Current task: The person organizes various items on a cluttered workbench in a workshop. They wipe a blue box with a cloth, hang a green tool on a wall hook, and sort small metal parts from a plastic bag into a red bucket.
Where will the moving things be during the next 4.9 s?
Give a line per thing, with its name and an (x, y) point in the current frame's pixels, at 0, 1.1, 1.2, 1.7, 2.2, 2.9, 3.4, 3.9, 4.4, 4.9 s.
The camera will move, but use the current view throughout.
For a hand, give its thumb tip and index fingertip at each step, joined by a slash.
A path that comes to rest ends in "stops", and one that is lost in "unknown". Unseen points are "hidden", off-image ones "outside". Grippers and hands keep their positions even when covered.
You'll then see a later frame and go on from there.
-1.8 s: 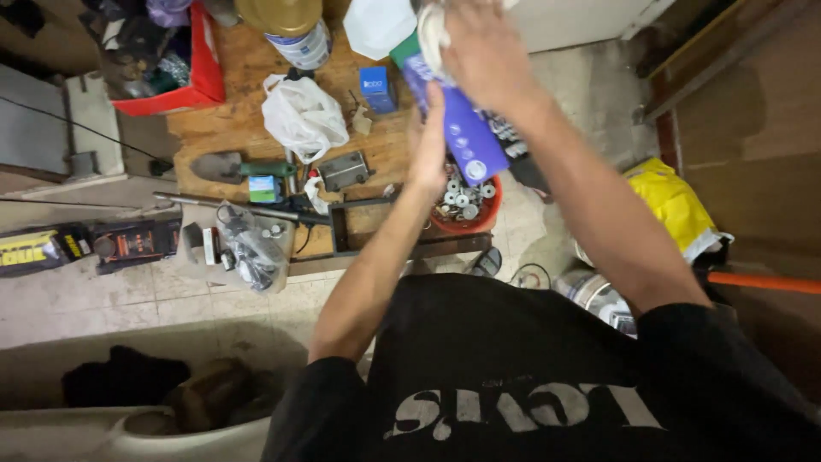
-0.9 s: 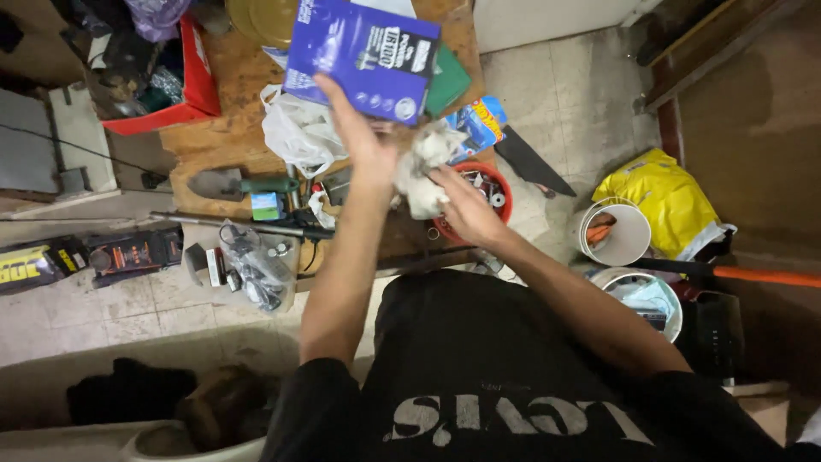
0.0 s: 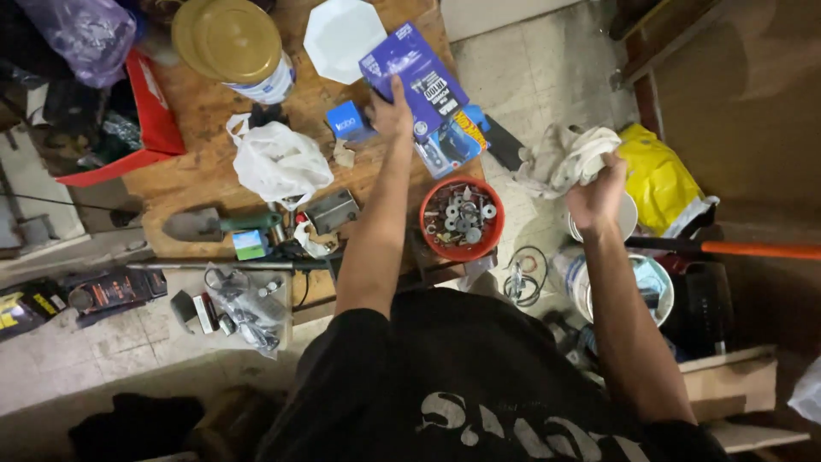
purple product box: (413, 80) (403, 83) (401, 79) (392, 69) (410, 83) (420, 104) stops
dirty white cloth: (571, 159) (469, 144) (468, 141) (458, 127) (541, 120) (566, 187) (596, 202) (685, 138) (542, 114) (641, 110)
green LED box: hidden hidden hidden (420, 35) (540, 22) (587, 136) (660, 192) (772, 256) (660, 210) (692, 238)
left hand: (392, 78)/(373, 87) (384, 101)/(402, 118) (388, 88)/(394, 108) (399, 77)/(392, 97) (403, 89)/(385, 102) (494, 125)/(512, 41) (477, 76)/(445, 55) (490, 117)/(473, 80) (473, 97)/(464, 86) (429, 79)/(480, 93)
right hand: (602, 154)/(586, 135) (446, 111)/(449, 80) (449, 107)/(457, 67) (446, 78)/(457, 75) (580, 62)/(558, 64) (587, 87)/(556, 113) (596, 161)/(568, 107) (782, 113)/(754, 86) (502, 173)/(482, 143) (680, 99)/(660, 71)

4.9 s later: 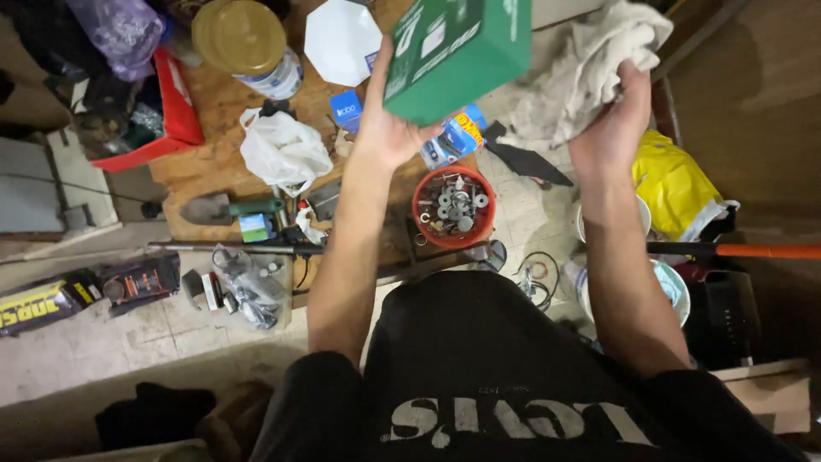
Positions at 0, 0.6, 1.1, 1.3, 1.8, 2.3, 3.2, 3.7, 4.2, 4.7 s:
dirty white cloth: (593, 74) (555, 123) (546, 132) (542, 135) (458, 130) (425, 157) (437, 160) (521, 148) (543, 180) (563, 212)
green LED box: (455, 54) (459, 127) (392, 72) (407, 70) stops
small blue box: (346, 110) (346, 110) (346, 110) (352, 111) (339, 101) (397, 88) (406, 87) (382, 64) (398, 79) (397, 78)
left hand: (387, 45)/(444, 65) (454, 141)/(424, 106) (424, 127)/(407, 95) (384, 122)/(348, 78) (299, 74)/(300, 52) (368, 51)/(372, 34) (397, 64)/(369, 29) (373, 35)/(357, 23) (387, 69)/(373, 70) (477, 148)/(474, 123)
right hand: (625, 60)/(608, 37) (578, 103)/(584, 101) (567, 114)/(566, 108) (559, 119)/(562, 113) (472, 125)/(470, 115) (428, 106)/(409, 110) (443, 108)/(424, 102) (530, 123)/(530, 120) (578, 154)/(549, 145) (581, 197)/(576, 195)

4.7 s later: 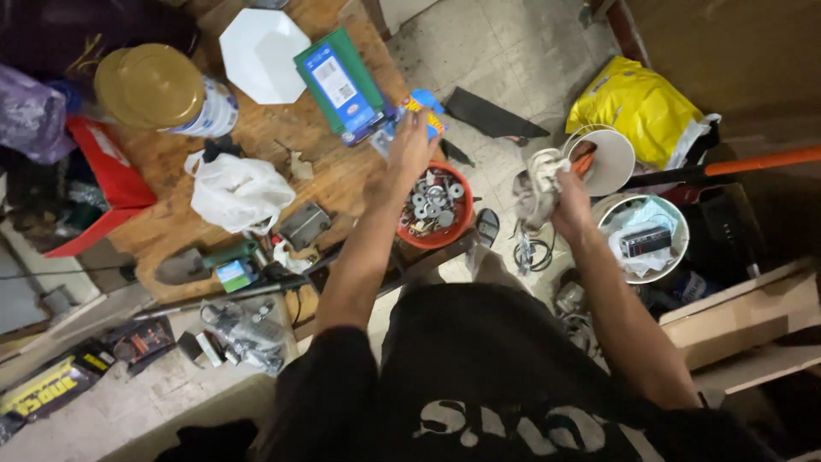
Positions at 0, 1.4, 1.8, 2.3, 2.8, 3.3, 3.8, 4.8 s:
dirty white cloth: (540, 184) (506, 151) (493, 172) (592, 56) (507, 132) (485, 171) (459, 122) (519, 207)
small blue box: (339, 87) (339, 87) (339, 87) (339, 87) (339, 87) (339, 87) (279, 64) (328, 94)
Hot Wheels toy car pack: (410, 122) (485, 112) (482, 118) (479, 156) (393, 176) (392, 136) (375, 82) (341, 82)
left hand: (438, 136)/(428, 112) (443, 176)/(444, 171) (453, 149)/(447, 124) (459, 185)/(459, 170) (370, 206)/(374, 188) (384, 189)/(374, 139) (315, 82)/(268, 51) (528, 224)/(531, 183)
right hand: (555, 166)/(550, 163) (515, 107)/(488, 119) (500, 157)/(487, 147) (673, 126)/(714, 57) (507, 137)/(504, 115) (427, 140)/(423, 117) (392, 91)/(406, 57) (551, 194)/(552, 196)

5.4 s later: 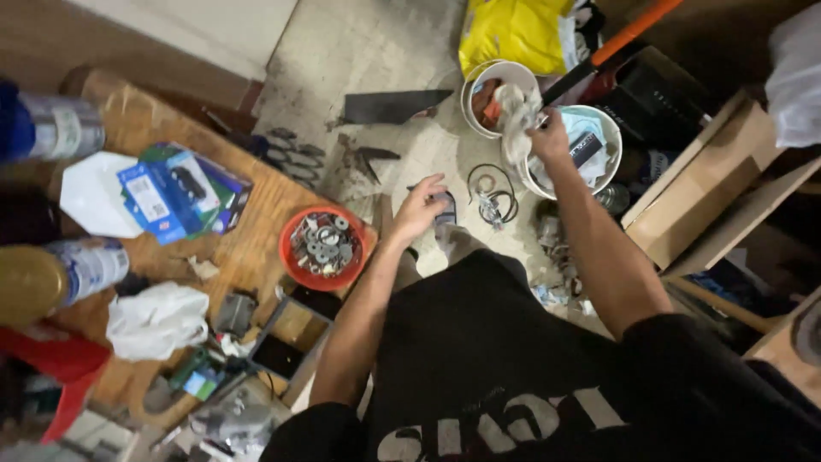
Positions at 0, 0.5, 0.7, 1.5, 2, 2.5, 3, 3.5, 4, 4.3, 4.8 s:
dirty white cloth: (517, 122) (503, 96) stops
grey metal box: (236, 313) (236, 313) (236, 313) (239, 309) (244, 311) (190, 307) (111, 373) (136, 364) stops
green-handled garden trowel: (173, 382) (173, 382) (173, 382) (173, 382) (173, 382) (173, 382) (173, 382) (180, 373) (171, 364) (155, 390) (160, 403)
left hand: (445, 203)/(442, 176) (391, 200)/(388, 186) (343, 243)/(317, 228) (257, 327)/(221, 311) (253, 328)/(215, 315) (171, 328)/(142, 315) (226, 376)/(210, 359) (165, 413)/(156, 409) (171, 437)/(164, 431) (173, 432)/(166, 426) (168, 427)/(161, 422)
right hand: (527, 128)/(543, 109) (396, 150)/(396, 141) (351, 181)/(348, 174) (261, 300)/(219, 297) (272, 298)/(240, 290) (203, 328)/(195, 289) (133, 376)/(95, 361) (197, 355)/(187, 346) (209, 333)/(197, 331) (192, 358)/(173, 353) (177, 360)/(165, 356)

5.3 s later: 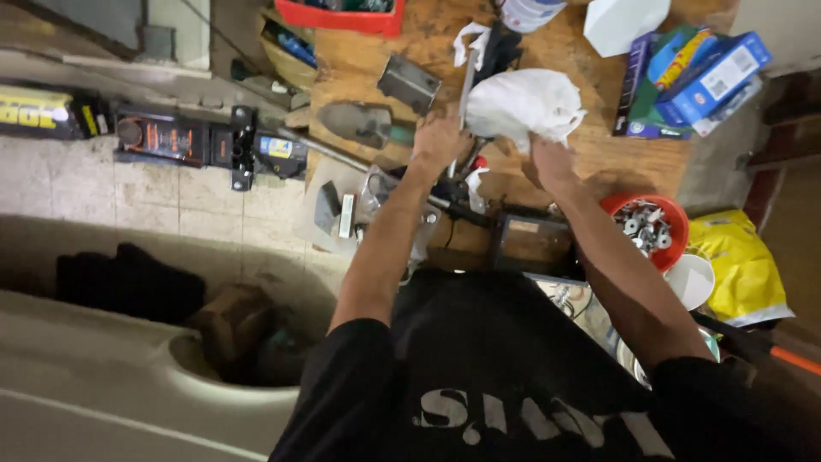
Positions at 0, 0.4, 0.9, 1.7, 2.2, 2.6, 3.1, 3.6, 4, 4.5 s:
green-handled garden trowel: (385, 130) (386, 128) (387, 130) (620, 136) outside outside outside outside outside outside
left hand: (467, 133)/(454, 108) (467, 128)/(445, 112) (445, 131)/(438, 128) (587, 157)/(591, 104) outside outside outside outside outside outside
right hand: (536, 153)/(536, 140) (524, 155)/(530, 141) (486, 160)/(491, 150) (613, 165)/(613, 123) outside outside outside outside outside outside

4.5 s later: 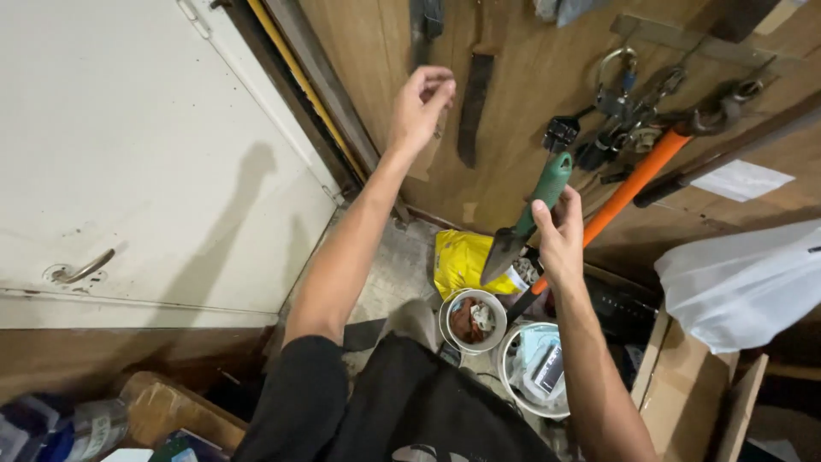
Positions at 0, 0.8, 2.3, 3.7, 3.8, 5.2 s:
green-handled garden trowel: (526, 225) (496, 118) (470, 50) (474, 41) (474, 43) outside
left hand: (450, 85)/(452, 78) outside outside outside outside outside
right hand: (538, 201)/(550, 186) (499, 83)/(517, 63) (459, 24)/(460, 6) (456, 18)/outside (457, 21)/(466, 2) outside

